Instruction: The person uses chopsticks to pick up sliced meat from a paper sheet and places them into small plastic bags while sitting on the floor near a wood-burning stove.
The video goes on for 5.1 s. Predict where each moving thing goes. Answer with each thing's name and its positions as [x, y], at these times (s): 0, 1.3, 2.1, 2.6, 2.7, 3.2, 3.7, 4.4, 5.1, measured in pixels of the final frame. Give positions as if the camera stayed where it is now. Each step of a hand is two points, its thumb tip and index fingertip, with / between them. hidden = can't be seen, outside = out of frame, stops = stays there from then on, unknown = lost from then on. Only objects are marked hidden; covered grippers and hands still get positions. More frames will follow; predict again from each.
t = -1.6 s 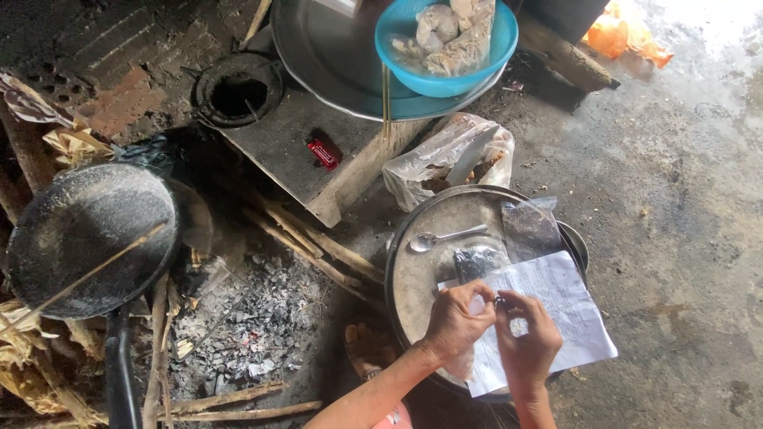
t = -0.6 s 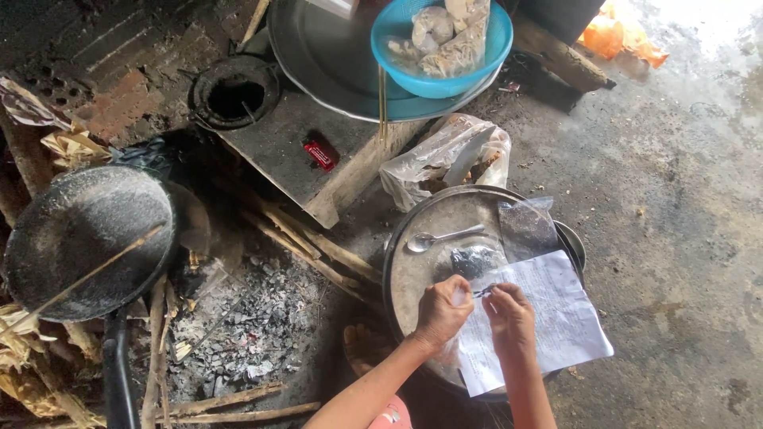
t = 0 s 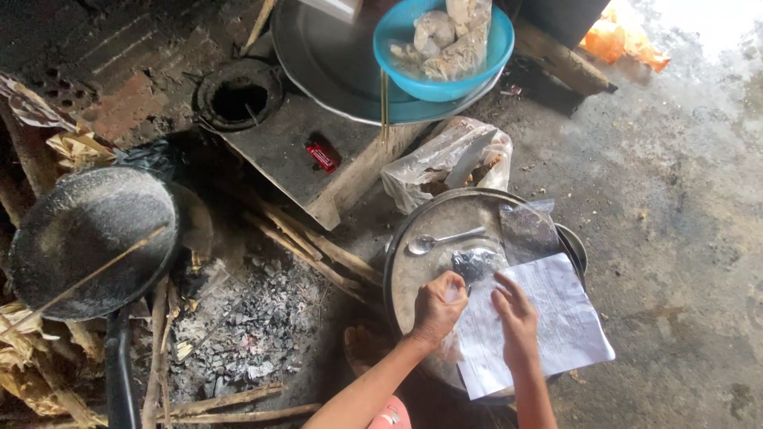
small clear plastic bag of sliced meat: [448, 342] [448, 328] [444, 332] [448, 328] [449, 336] [463, 324] [464, 332] [458, 344] [457, 316]
left hand: [462, 294]/[464, 290] [465, 286]/[463, 256] [469, 310]/[472, 312] [473, 310]/[474, 311] [474, 316]/[479, 315] [474, 313]/[471, 315] [482, 319]/[478, 321] [469, 318]/[470, 318] [447, 294]/[452, 295]
right hand: [492, 298]/[497, 274] [455, 310]/[458, 290] [476, 316]/[479, 302] [479, 315]/[480, 307] [480, 315]/[479, 321] [489, 312]/[494, 296] [484, 315]/[485, 321] [491, 310]/[490, 298] [464, 340]/[460, 336]

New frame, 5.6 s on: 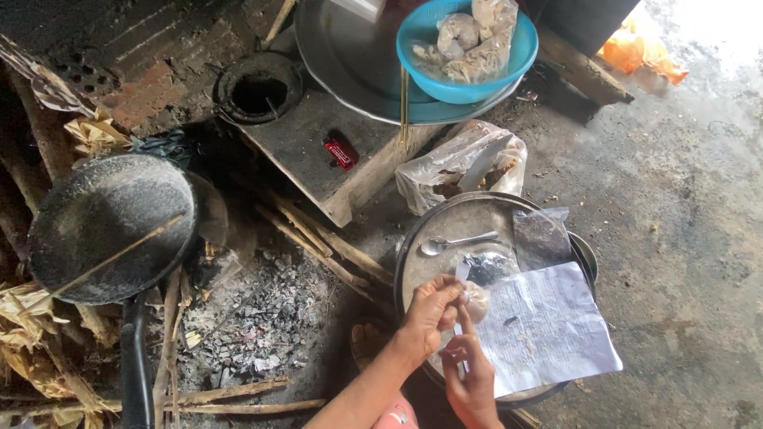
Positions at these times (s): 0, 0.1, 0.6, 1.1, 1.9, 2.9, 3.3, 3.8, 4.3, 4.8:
small clear plastic bag of sliced meat: [473, 304] [465, 309] [476, 320] [477, 332] [456, 306] [474, 316] [470, 324] [470, 341] [470, 347] [468, 334]
left hand: [460, 287]/[459, 282] [463, 291]/[462, 286] [477, 298]/[475, 307] [468, 319]/[473, 311] [452, 310]/[450, 305] [452, 339]/[450, 320] [486, 364]/[477, 370] [477, 310]/[479, 313] [458, 302]/[461, 272] [478, 326]/[463, 286]
right hand: [444, 362]/[448, 352] [479, 351]/[486, 345] [495, 294]/[498, 292] [498, 299]/[498, 297] [482, 325]/[485, 325] [516, 307]/[519, 310] [521, 308]/[522, 313] [486, 365]/[490, 281] [480, 351]/[468, 314] [505, 323]/[478, 312]

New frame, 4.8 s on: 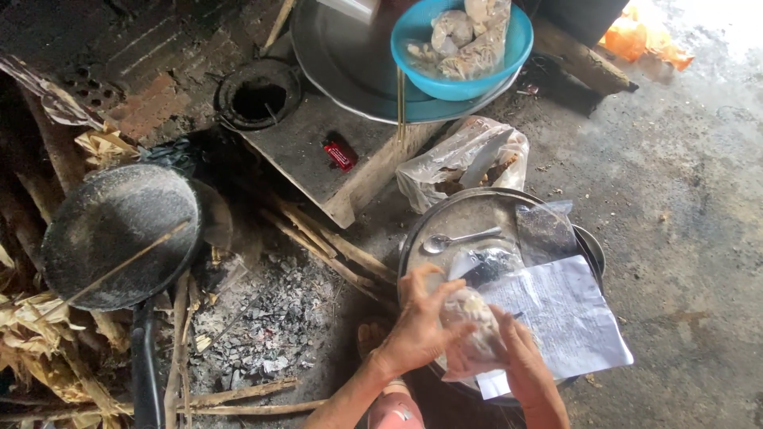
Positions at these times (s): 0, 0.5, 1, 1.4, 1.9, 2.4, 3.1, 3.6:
small clear plastic bag of sliced meat: [471, 332] [463, 316] [471, 308] [450, 316] [452, 324] [445, 322] [420, 316] [418, 314]
left hand: [479, 324]/[464, 284] [435, 290]/[424, 294] [438, 310]/[431, 285] [445, 328]/[432, 272] [439, 321]/[440, 293] [438, 329]/[424, 290] [411, 315]/[401, 284] [411, 317]/[406, 274]
right hand: [509, 320]/[482, 311] [498, 323]/[450, 313] [467, 337]/[473, 309] [484, 360]/[490, 300] [465, 359]/[471, 325] [455, 357]/[461, 314] [455, 322]/[441, 312] [441, 310]/[431, 257]

